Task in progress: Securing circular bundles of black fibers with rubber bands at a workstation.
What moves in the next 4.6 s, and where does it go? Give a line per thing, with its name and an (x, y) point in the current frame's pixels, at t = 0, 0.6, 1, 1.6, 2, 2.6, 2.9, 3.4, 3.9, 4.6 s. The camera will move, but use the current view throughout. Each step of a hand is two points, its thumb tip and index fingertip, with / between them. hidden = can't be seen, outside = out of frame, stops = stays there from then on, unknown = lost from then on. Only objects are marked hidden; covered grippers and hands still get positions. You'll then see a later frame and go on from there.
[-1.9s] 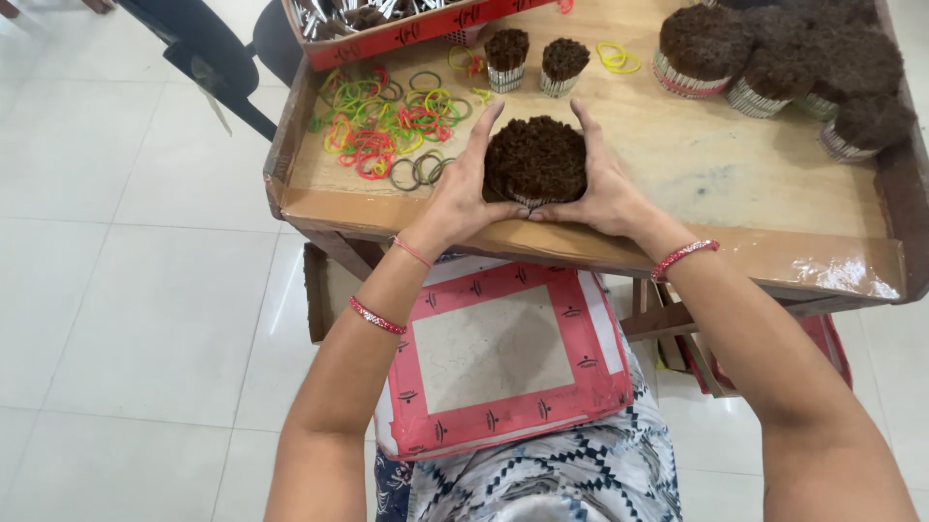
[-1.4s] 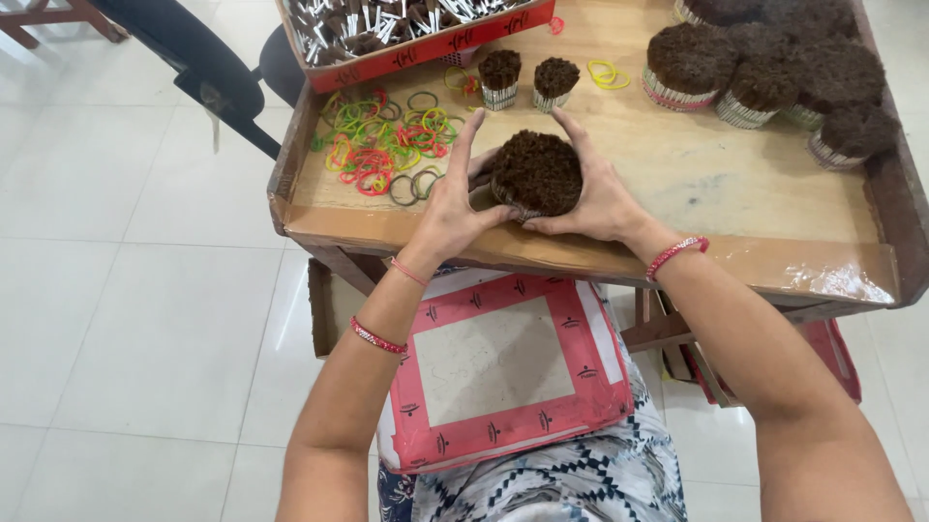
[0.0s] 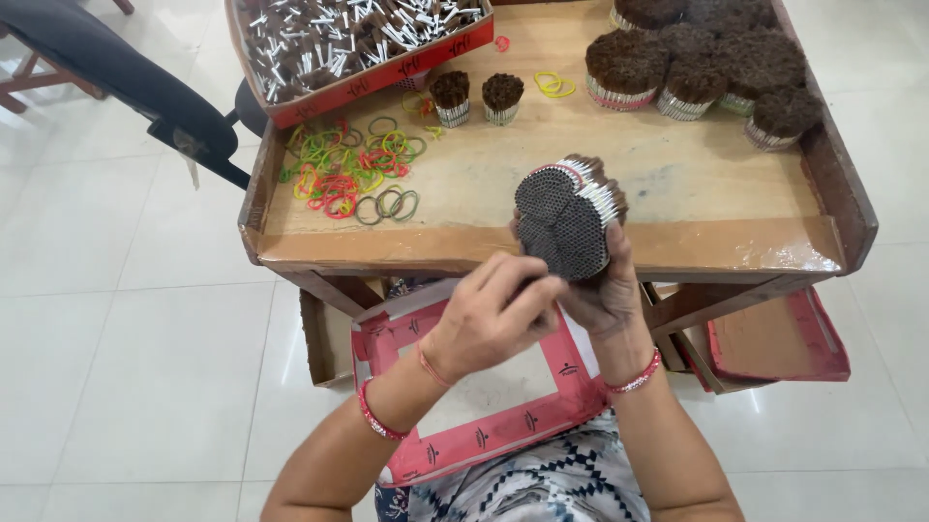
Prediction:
large round bundle of dark fibers in white tubes: (570, 218) (537, 164) (529, 160) (548, 172) (569, 210) (569, 264) (575, 250) (570, 255) (567, 255) (594, 228)
dark brown rubber band: (549, 278) (430, 206) stops
left hand: (545, 304)/(556, 280) (489, 175)/(488, 121) (517, 211)/(491, 116) (523, 207)/(496, 101) (542, 247)/(586, 203) (564, 270)/(610, 231) (572, 286)/(630, 266) (574, 286)/(642, 256) (596, 293)/(634, 284) (548, 328)/(559, 317)
right hand: (615, 227)/(555, 198) (531, 234)/(619, 130) (529, 215)/(576, 97) (543, 210)/(571, 125) (583, 239)/(563, 212) (580, 271)/(554, 246) (577, 266)/(562, 222) (589, 281)/(564, 256) (603, 289)/(575, 270) (649, 249)/(587, 199)

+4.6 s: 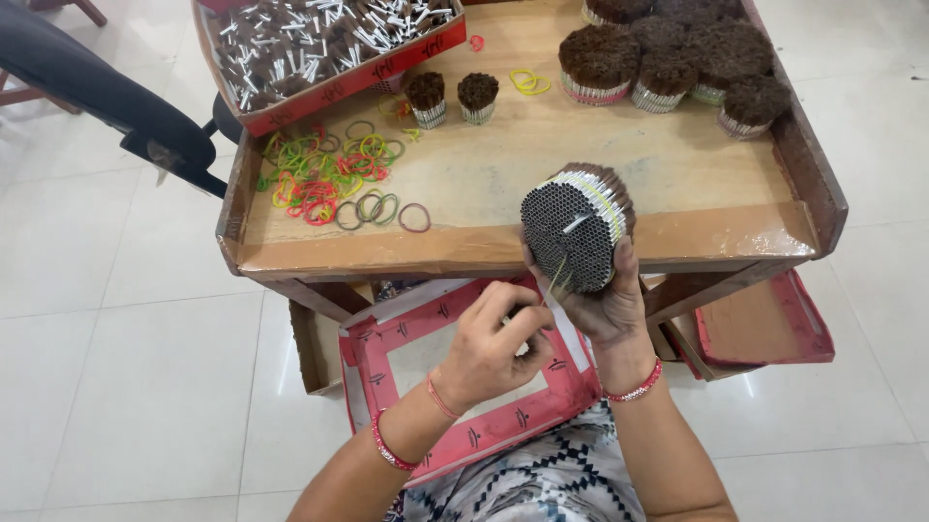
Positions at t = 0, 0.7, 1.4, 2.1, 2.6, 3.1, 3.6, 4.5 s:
large round bundle of dark fibers in white tubes: (576, 226) (527, 169) (515, 171) (545, 221) (547, 247) (530, 256) (552, 244) (524, 165)
olive green rubber band: (557, 277) (407, 185) stops
reddish-brown rubber band: hidden hidden hidden hidden hidden hidden (531, 292) (363, 225)
left hand: (535, 329)/(545, 317) (487, 188)/(481, 134) (489, 220)/(472, 125) (527, 257)/(561, 223) (559, 283)/(579, 261) (545, 292)/(542, 271) (531, 294)/(535, 281) (465, 135)/(461, 117)
right hand: (631, 245)/(570, 198) (503, 232)/(580, 139) (516, 231)/(561, 91) (561, 248)/(536, 221) (576, 277)/(546, 248) (567, 277)/(537, 260) (598, 263)/(550, 238) (554, 152)/(614, 115)

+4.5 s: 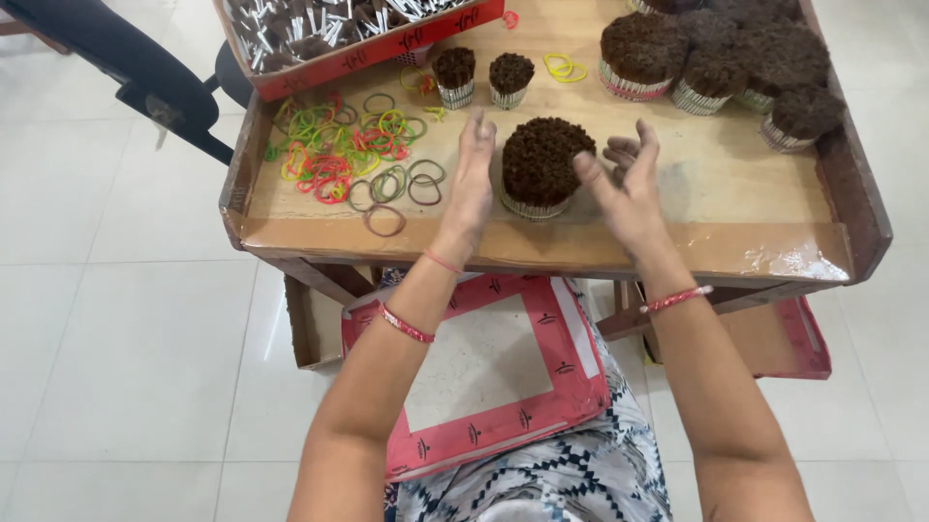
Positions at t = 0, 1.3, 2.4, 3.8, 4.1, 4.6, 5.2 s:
large round bundle of dark fibers in white tubes: (546, 167) (536, 171) (510, 171) (524, 165) stops
red rubber band: hidden hidden hidden hidden hidden (315, 131) (449, 264)
small tangled red rubber band: hidden hidden hidden (359, 77) (437, 144) (445, 131) (457, 115)
bright green rubber band: hidden hidden hidden (448, 193) (498, 253) (475, 307) (475, 307)
left hand: (488, 131)/(484, 109) (565, 152)/(538, 108) (510, 224)/(467, 118) (344, 82)/(333, 54) (422, 145)/(412, 119) (321, 141)/(306, 122) (395, 281)/(389, 243)
right hand: (581, 158)/(645, 122) (625, 137)/(581, 126) (515, 224)/(538, 134) (602, 164)/(628, 145) (455, 188)/(470, 129) (474, 211)/(470, 201) (530, 256)/(518, 239)

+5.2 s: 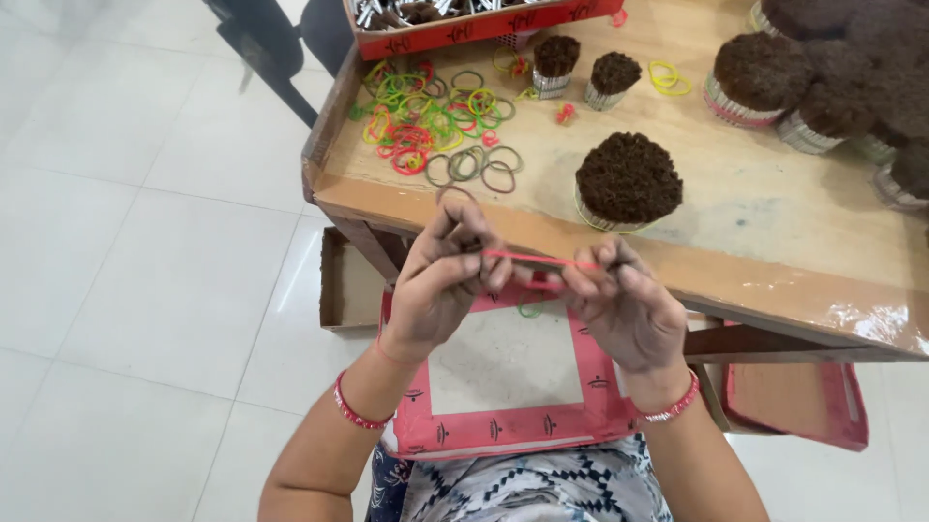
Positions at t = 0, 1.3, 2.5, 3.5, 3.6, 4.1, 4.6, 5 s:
large round bundle of dark fibers in white tubes: (629, 183) (630, 193) (637, 192) stops
red rubber band: (540, 262) (603, 233) hidden (610, 235) (610, 235) (610, 235) (610, 235) (618, 235)
yellow rubber band: hidden hidden hidden hidden hidden (580, 219) (667, 175) (625, 238)
left hand: (480, 268)/(485, 230) (558, 185)/(574, 161) (604, 226)/(618, 137) (466, 91)/(469, 83) (469, 92)/(467, 73) (566, 224)/(577, 194) (566, 205)/(624, 167) (581, 174)/(617, 146)
right hand: (618, 272)/(608, 253) (644, 251)/(685, 199) (611, 239)/(674, 136) (622, 216)/(714, 145) (638, 210)/(714, 150) (602, 227)/(605, 196) (712, 264)/(713, 212) (676, 247)/(687, 180)

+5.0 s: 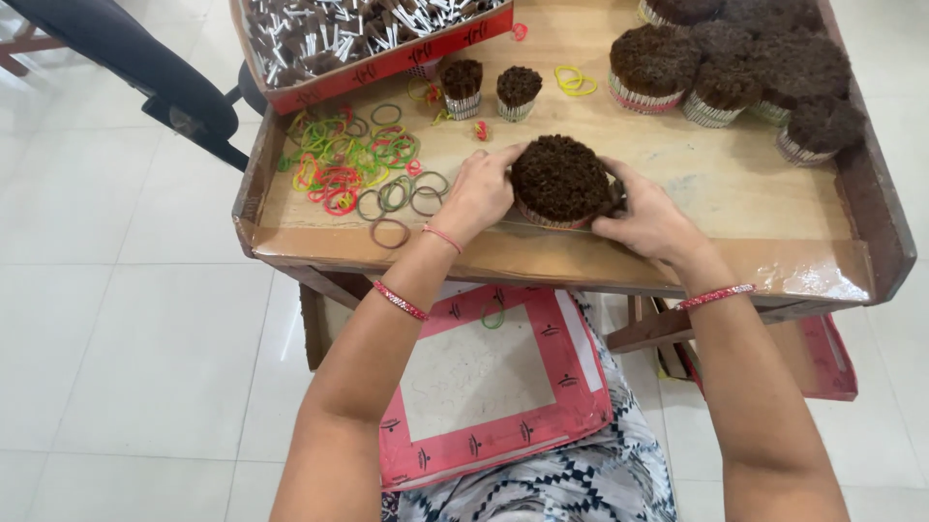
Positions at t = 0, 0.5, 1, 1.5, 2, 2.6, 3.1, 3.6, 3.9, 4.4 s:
large round bundle of dark fibers in white tubes: (560, 183) (563, 175) (554, 180) (553, 175) (555, 163) (572, 148) (573, 157) (573, 262) (536, 339) (518, 344)
yellow rubber band: (553, 226) (550, 221) hidden hidden hidden hidden hidden (586, 227) (558, 303) (529, 304)
left hand: (500, 173)/(527, 140) (508, 166)/(515, 145) (531, 225)/(516, 141) (517, 215)/(511, 126) (491, 192)/(483, 137) (471, 182)/(468, 152) (473, 177)/(473, 153) (559, 334)/(509, 223) (538, 396)/(490, 280) (523, 407)/(470, 296)
right hand: (599, 226)/(598, 160) (586, 228)/(607, 168) (552, 239)/(576, 120) (535, 231)/(594, 107) (535, 211)/(592, 91) (539, 187)/(597, 90) (547, 195)/(595, 117) (625, 255)/(572, 217) (627, 306)/(542, 279) (601, 310)/(530, 282)

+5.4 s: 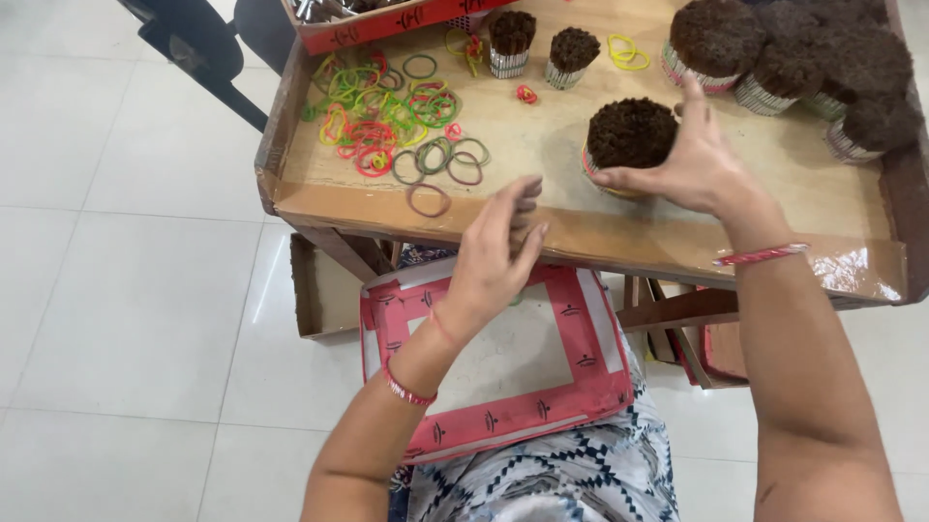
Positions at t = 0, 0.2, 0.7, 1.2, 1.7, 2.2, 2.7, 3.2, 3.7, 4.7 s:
large round bundle of dark fibers in white tubes: (631, 145) (634, 149) (625, 157) (621, 153) (626, 166) (626, 166) (605, 166) (636, 135) (643, 161) (563, 380)
red rubber band: (591, 162) (595, 177) (591, 176) (587, 175) (585, 202) (585, 202) (565, 187) (597, 152) (612, 174) hidden
yellow rubber band: (610, 187) (600, 189) (602, 196) (604, 205) (606, 214) (606, 214) hidden hidden hidden (591, 317)
left hand: (542, 227)/(534, 177) (587, 186)/(568, 109) (575, 199)/(566, 130) (559, 164)/(544, 118) (562, 170)/(566, 148) (555, 182)/(566, 165) (561, 198)/(568, 185) (559, 206)/(569, 193) (563, 203)/(573, 190) (572, 420)/(538, 307)
right hand: (605, 190)/(696, 79) (620, 210)/(678, 102) (600, 212)/(667, 78) (597, 179)/(664, 76) (605, 180)/(660, 100) (704, 179)/(739, 138) (598, 195)/(628, 86) (600, 172)/(644, 75) (600, 177)/(645, 95) (627, 323)/(568, 304)

